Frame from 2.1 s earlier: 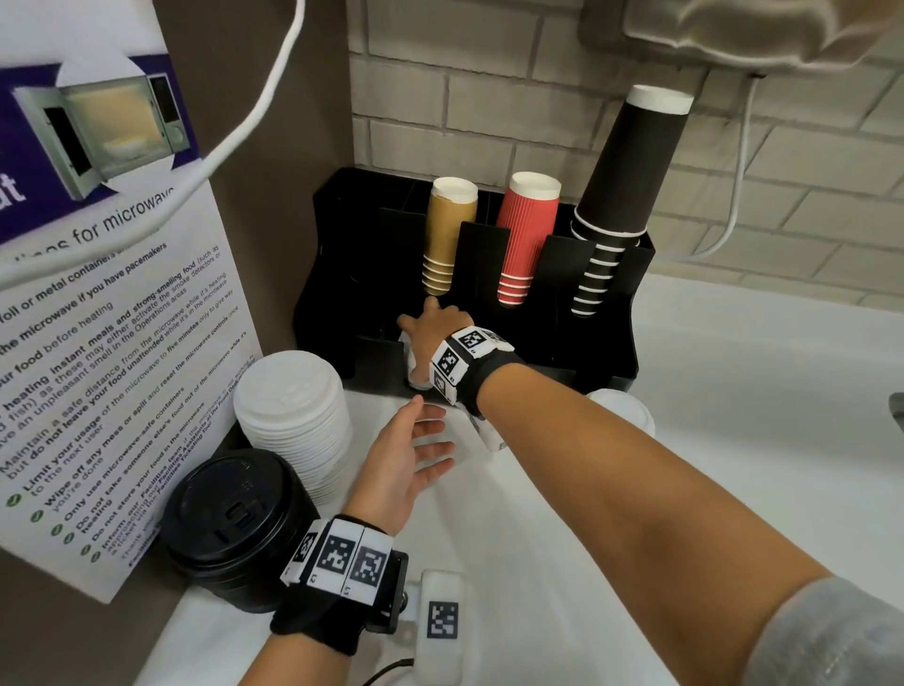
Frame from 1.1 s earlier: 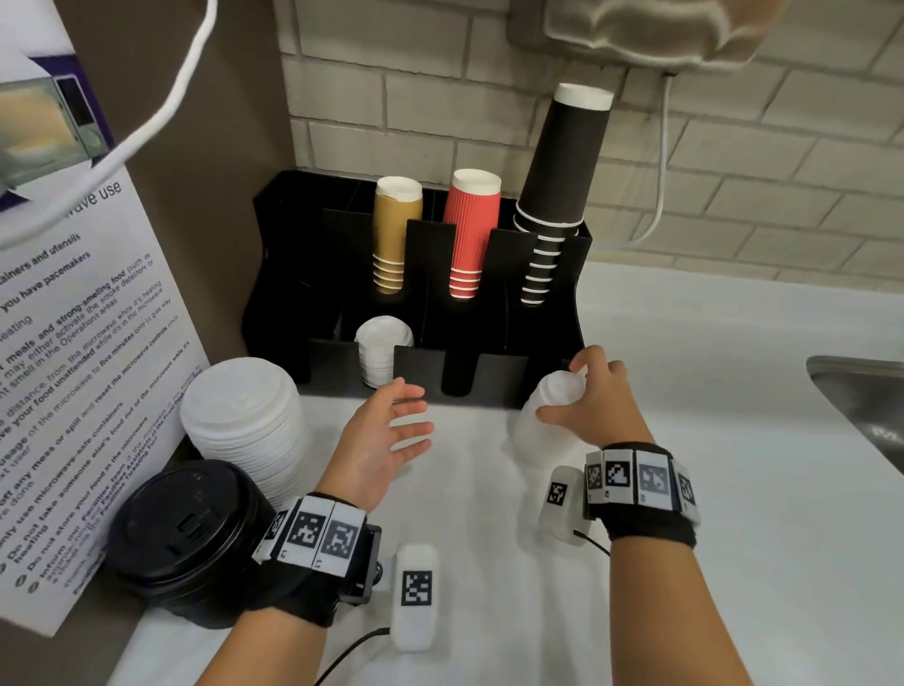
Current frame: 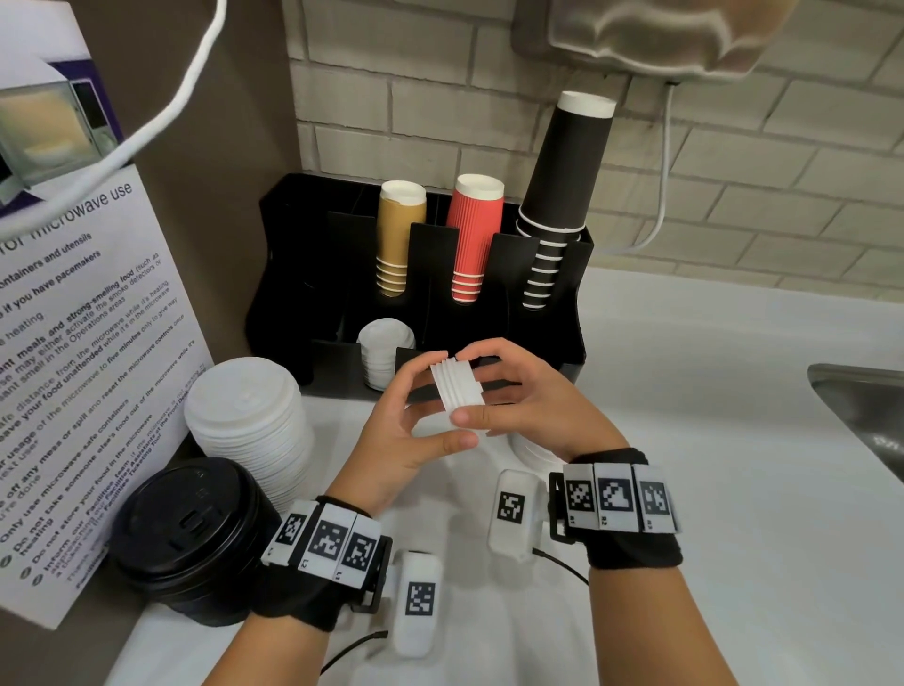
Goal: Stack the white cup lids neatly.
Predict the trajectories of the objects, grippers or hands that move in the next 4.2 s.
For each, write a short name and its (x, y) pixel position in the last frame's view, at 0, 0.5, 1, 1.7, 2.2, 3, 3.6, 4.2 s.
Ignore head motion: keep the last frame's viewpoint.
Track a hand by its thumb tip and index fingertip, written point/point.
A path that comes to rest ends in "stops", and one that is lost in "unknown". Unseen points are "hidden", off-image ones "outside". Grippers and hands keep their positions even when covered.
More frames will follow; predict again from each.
bunch of small white lids: (458, 389) (426, 340) (365, 325) (385, 329) stops
bunch of small white lids: hidden hidden hidden (565, 411) (554, 410) (485, 385) (472, 397) (468, 392)
left hand: (479, 438)/(451, 355) (443, 396)/(389, 328) (406, 405)/(404, 392) (406, 403)/(407, 388) (420, 400)/(422, 390) (501, 429)/(460, 347) (480, 434)/(457, 349) (487, 435)/(456, 350)
right hand: (451, 417)/(457, 358) (411, 361)/(422, 305) (371, 355)/(358, 302) (397, 330)/(414, 297) (531, 423)/(576, 393) (468, 405)/(485, 348) (470, 419)/(458, 356) (467, 419)/(459, 355)

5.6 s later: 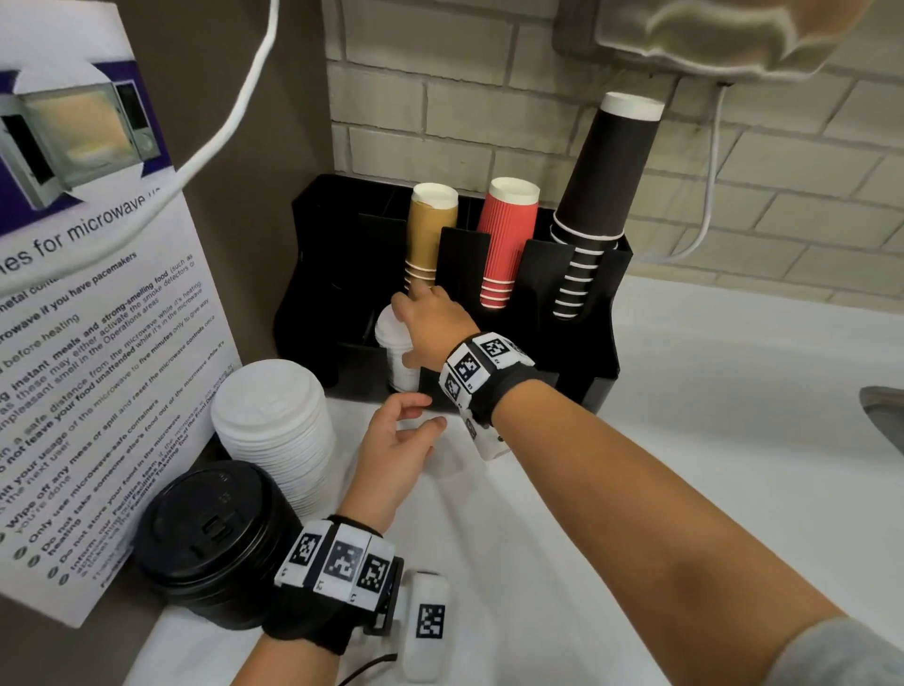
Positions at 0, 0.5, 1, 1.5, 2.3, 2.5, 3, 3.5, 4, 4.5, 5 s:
bunch of small white lids: hidden (572, 426) (571, 434) (515, 400) (498, 403) (502, 401) (508, 396) (506, 399) (510, 397) (493, 389) (389, 312)
left hand: (438, 417)/(431, 395) (435, 408)/(432, 390) (446, 412)/(448, 395) (516, 446)/(481, 359) (516, 454)/(481, 353) (516, 455)/(485, 358) (523, 457)/(486, 365) (518, 443)/(493, 361) (524, 447)/(498, 361) (529, 449)/(488, 344) (465, 427)/(456, 409)
right hand: (409, 359)/(399, 307) (534, 328)/(553, 325) (547, 459)/(587, 422) (495, 429)/(514, 370) (475, 433)/(480, 361) (474, 434)/(478, 370) (479, 430)/(490, 374) (498, 424)/(497, 363) (498, 418)/(496, 360) (475, 426)/(483, 360) (396, 352)/(392, 288)

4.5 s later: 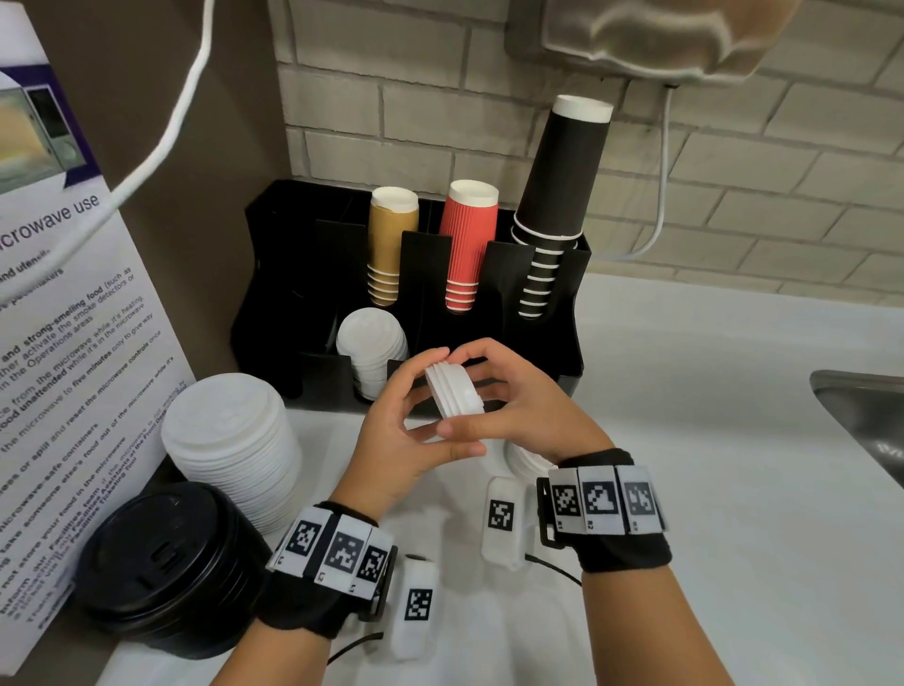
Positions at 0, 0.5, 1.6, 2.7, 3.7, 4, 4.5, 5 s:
bunch of small white lids: (453, 393) (351, 319) (369, 328) (369, 328) (369, 328) (369, 328) (369, 328) hidden
bunch of small white lids: hidden hidden hidden (482, 417) (461, 419) (455, 414) (419, 377) (349, 324)
left hand: (492, 452)/(449, 348) (432, 432)/(423, 414) (423, 432)/(418, 418) (478, 464)/(446, 385) (476, 471)/(447, 364) (480, 470)/(444, 365) (454, 429)/(384, 329) (419, 425)/(409, 401)
right hand: (438, 431)/(445, 364) (361, 360)/(354, 294) (382, 307)/(400, 274) (469, 443)/(489, 383) (455, 451)/(446, 371) (450, 449)/(447, 375) (408, 402)/(407, 336) (380, 355)/(340, 298)

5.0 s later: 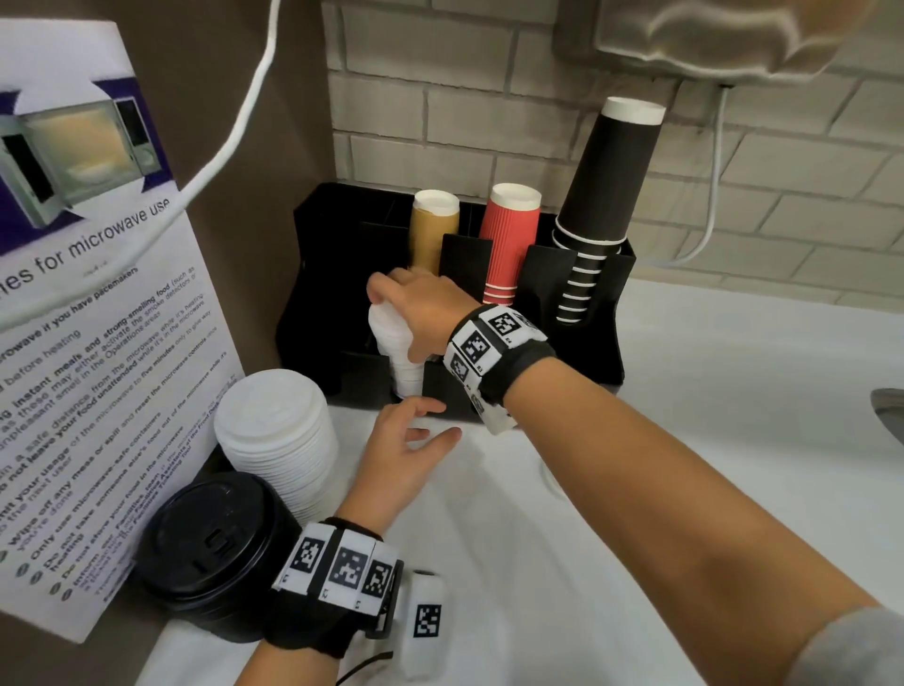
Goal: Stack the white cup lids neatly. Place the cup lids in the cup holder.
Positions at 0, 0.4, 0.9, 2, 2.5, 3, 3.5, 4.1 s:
bunch of small white lids: (390, 325) (394, 327) (397, 313) (412, 313) hidden hidden hidden hidden
bunch of small white lids: hidden hidden hidden (522, 410) (407, 298) (398, 315) (410, 309) (410, 309)
stack of black lids: (218, 556) (218, 556) (218, 556) (218, 556) (218, 556) (218, 556) (235, 556) (255, 557)
left hand: (456, 427)/(447, 404) (458, 426)/(450, 404) (458, 428)/(451, 406) (457, 426)/(455, 410) (471, 440)/(470, 429) (482, 447)/(482, 439) (414, 446)/(399, 434) (273, 623)/(235, 455)
right hand: (418, 356)/(381, 299) (415, 358)/(386, 299) (418, 334)/(403, 295) (514, 444)/(512, 387) (398, 309)/(393, 275) (402, 353)/(384, 290) (391, 537)/(384, 512) (299, 626)/(303, 549)

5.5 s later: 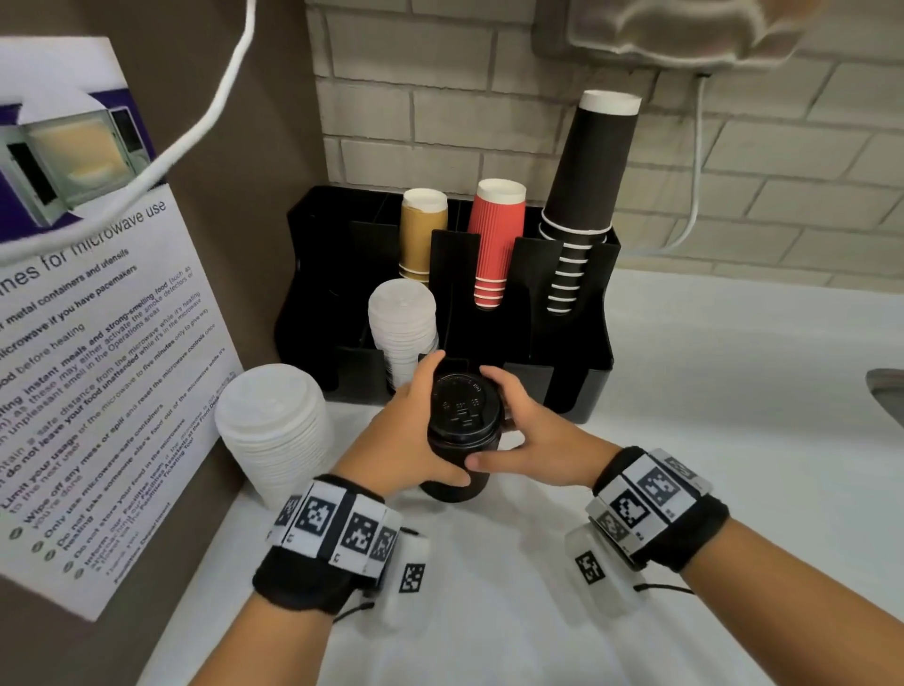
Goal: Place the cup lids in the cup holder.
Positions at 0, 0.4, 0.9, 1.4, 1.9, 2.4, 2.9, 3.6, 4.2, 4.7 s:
stack of black lids: (460, 437) (452, 444) (455, 446) (455, 446) (464, 437) (445, 440) (445, 439) (436, 439) stops
bunch of black lids: hidden (453, 404) (463, 358) (459, 325) (505, 295) hidden hidden hidden hidden hidden
bunch of black lids: hidden hidden hidden hidden hidden hidden hidden (425, 401) (439, 337) (444, 336)
left hand: (475, 479)/(451, 350) (418, 433)/(409, 362) (437, 355)/(419, 319) (488, 384)/(433, 282) (492, 455)/(493, 367) (463, 461)/(449, 389) (461, 465)/(443, 375) (434, 481)/(403, 348) (465, 394)/(414, 300) (479, 393)/(418, 277)
right hand: (468, 463)/(475, 370) (444, 460)/(428, 357) (446, 403)/(433, 323) (463, 354)/(440, 283) (492, 321)/(515, 262) (479, 384)/(475, 323) (476, 345)/(469, 337) (427, 450)/(420, 381) (436, 351)/(421, 290) (439, 366)/(426, 296)

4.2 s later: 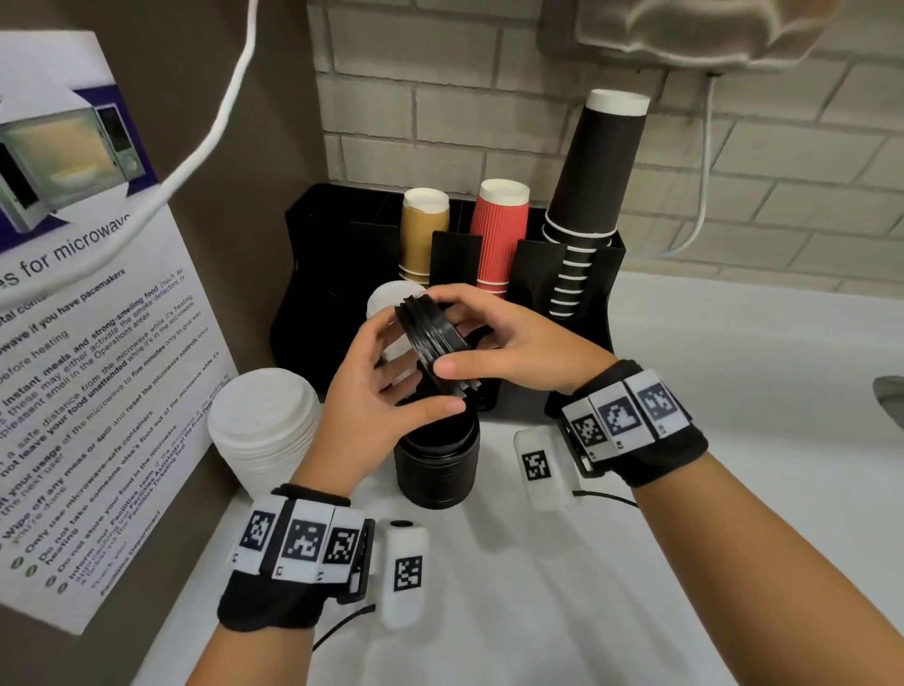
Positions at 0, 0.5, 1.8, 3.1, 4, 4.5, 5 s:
bunch of black lids: (438, 344) (442, 343) (485, 386) hidden hidden hidden hidden
bunch of black lids: hidden hidden (434, 423) (439, 357) (460, 323) (479, 373) hidden
left hand: (463, 404)/(413, 305) (477, 404)/(416, 282) (416, 376)/(407, 348) (450, 412)/(407, 317) (436, 387)/(393, 308) (396, 378)/(400, 340) (392, 371)/(393, 335)
right hand: (434, 359)/(420, 295) (437, 374)/(425, 301) (485, 355)/(474, 343) (432, 372)/(425, 318) (453, 350)/(458, 285) (480, 398)/(458, 333) (472, 354)/(458, 323)

